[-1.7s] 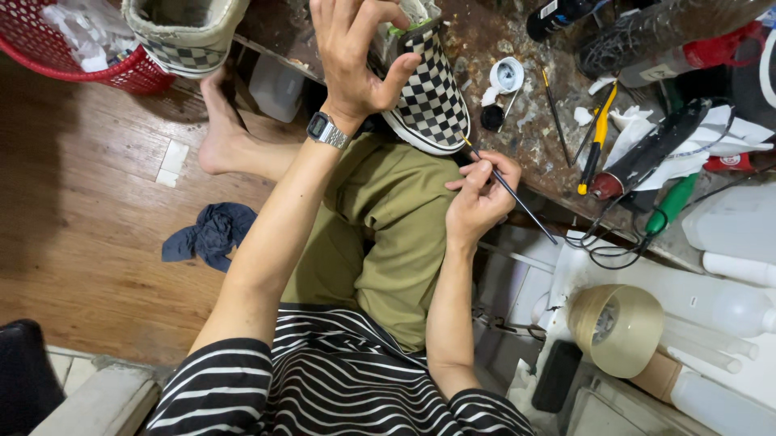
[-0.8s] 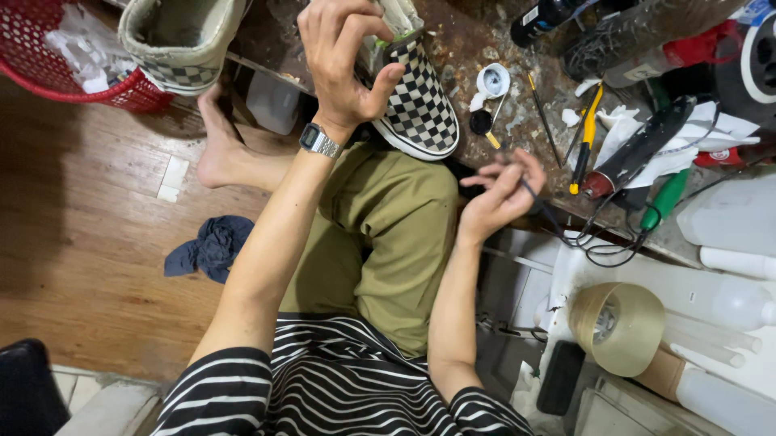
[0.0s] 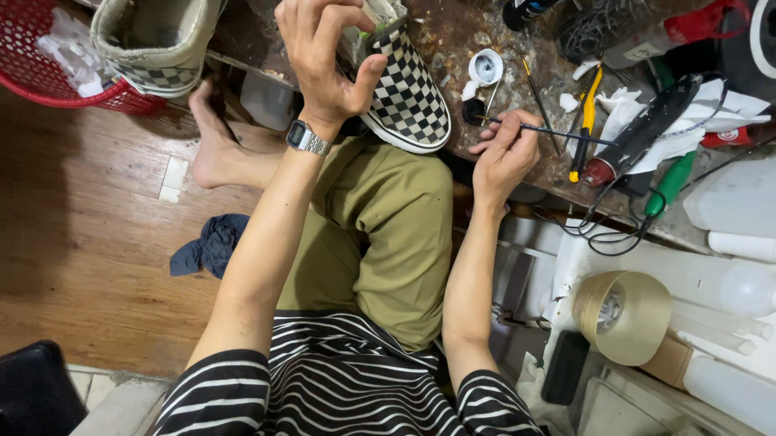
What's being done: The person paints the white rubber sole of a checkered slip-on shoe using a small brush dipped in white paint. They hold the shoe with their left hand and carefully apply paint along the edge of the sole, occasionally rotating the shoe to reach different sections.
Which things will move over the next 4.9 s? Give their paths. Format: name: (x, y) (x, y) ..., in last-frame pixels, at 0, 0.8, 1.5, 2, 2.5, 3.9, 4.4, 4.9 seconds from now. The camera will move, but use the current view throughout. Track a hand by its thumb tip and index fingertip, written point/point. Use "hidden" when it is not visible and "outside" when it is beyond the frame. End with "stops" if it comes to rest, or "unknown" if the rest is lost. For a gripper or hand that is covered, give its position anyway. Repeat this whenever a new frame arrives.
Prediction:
thin dark-handled paintbrush: (542, 130) (488, 195) (486, 190) stops
right hand: (516, 117)/(506, 117) (469, 165)/(463, 157) stops

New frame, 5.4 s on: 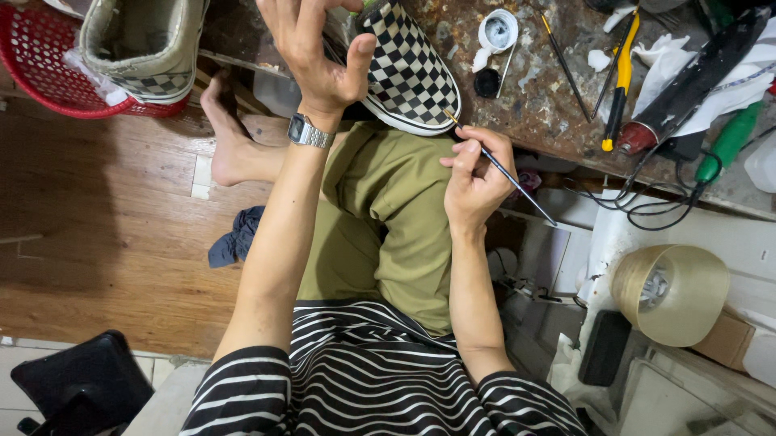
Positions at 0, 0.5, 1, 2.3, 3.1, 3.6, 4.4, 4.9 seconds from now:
black-and-white checkered slip-on shoe: (390, 48) (389, 49) (382, 52) (371, 44) (397, 153) (394, 176) (399, 143) (395, 144)
thin dark-handled paintbrush: (501, 168) (504, 168) (531, 173) (514, 200) (549, 215) (578, 138) (581, 75) (605, 88)
left hand: (365, 41)/(350, 17) (364, 42)/(349, 16) (363, 38)/(350, 8) outside/(370, 12) (418, 79)/(381, 103) (378, 142)/(390, 100) (428, 255)/(398, 224) (423, 254)/(392, 223)
right hand: (477, 140)/(469, 132) (479, 143)/(471, 134) (520, 147)/(519, 126) (523, 168)/(517, 142) (551, 200)/(552, 165) (566, 129)/(558, 107) (536, 79)/(521, 84) (562, 89)/(542, 86)

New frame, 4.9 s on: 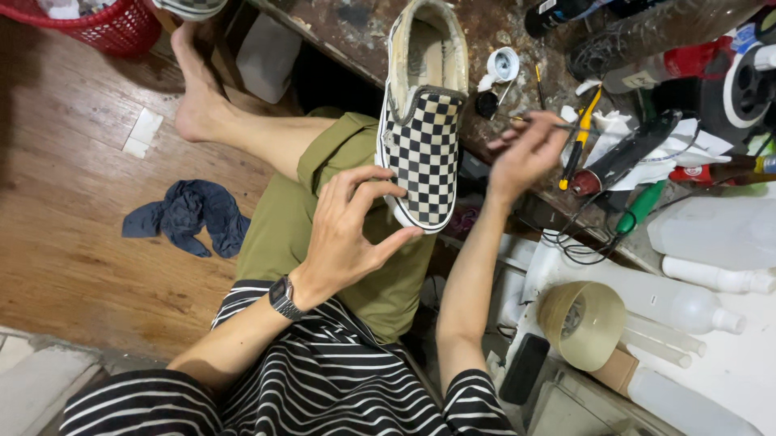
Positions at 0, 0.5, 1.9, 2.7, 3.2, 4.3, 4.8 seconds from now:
thin dark-handled paintbrush: (580, 130) (548, 236) (556, 231) (553, 232) (545, 237) stops
right hand: (549, 122)/(531, 118) (496, 215)/(491, 211) (463, 214)/(507, 205) (482, 213)/(521, 206) (466, 220)/(504, 211) (460, 217)/(497, 212) (460, 217)/(498, 212)

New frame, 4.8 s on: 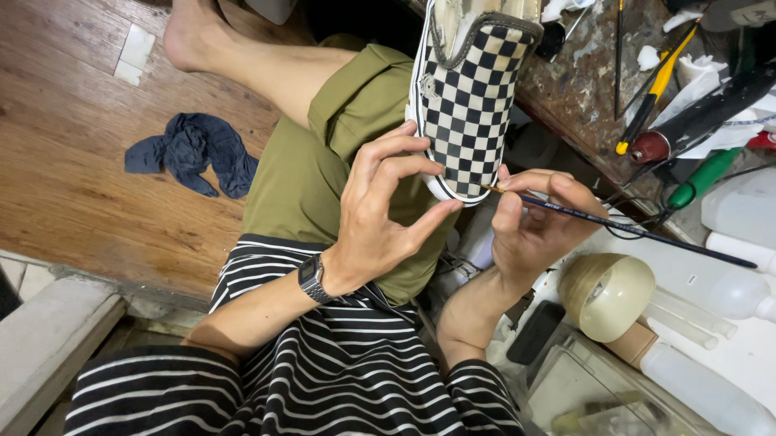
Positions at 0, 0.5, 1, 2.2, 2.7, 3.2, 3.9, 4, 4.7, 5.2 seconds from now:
right hand: (509, 191)/(560, 190) (514, 191)/(566, 188) (512, 191)/(564, 187) (504, 182)/(554, 183) (505, 184)/(549, 185) (506, 181)/(550, 185) (501, 182)/(545, 186) (506, 181)/(548, 184) (501, 185)/(545, 186) (507, 184)/(554, 186)

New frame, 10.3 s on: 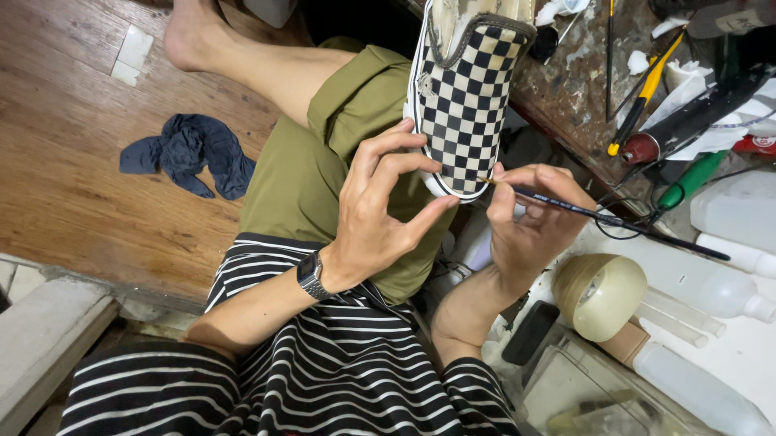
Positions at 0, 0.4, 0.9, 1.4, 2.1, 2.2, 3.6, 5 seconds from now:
black-and-white checkered slip-on shoe: (470, 69) (469, 68) (470, 69) (471, 69) (471, 70) (473, 69) (481, 53) (481, 53)
thin dark-handled paintbrush: (601, 217) (597, 218) (592, 218) (594, 218) (595, 216) (628, 229) (589, 229) (663, 76)
left hand: (455, 195)/(432, 164) (454, 195)/(431, 164) (455, 195)/(432, 164) (455, 197)/(432, 165) (456, 197)/(434, 166) (458, 197)/(434, 165) (424, 184)/(411, 168) (393, 103)/(380, 85)
right hand: (505, 181)/(547, 181) (499, 181)/(539, 181) (496, 183)/(534, 179) (499, 181)/(537, 180) (502, 181)/(543, 175) (527, 178)/(518, 182) (568, 201)/(569, 198) (607, 59)/(628, 58)

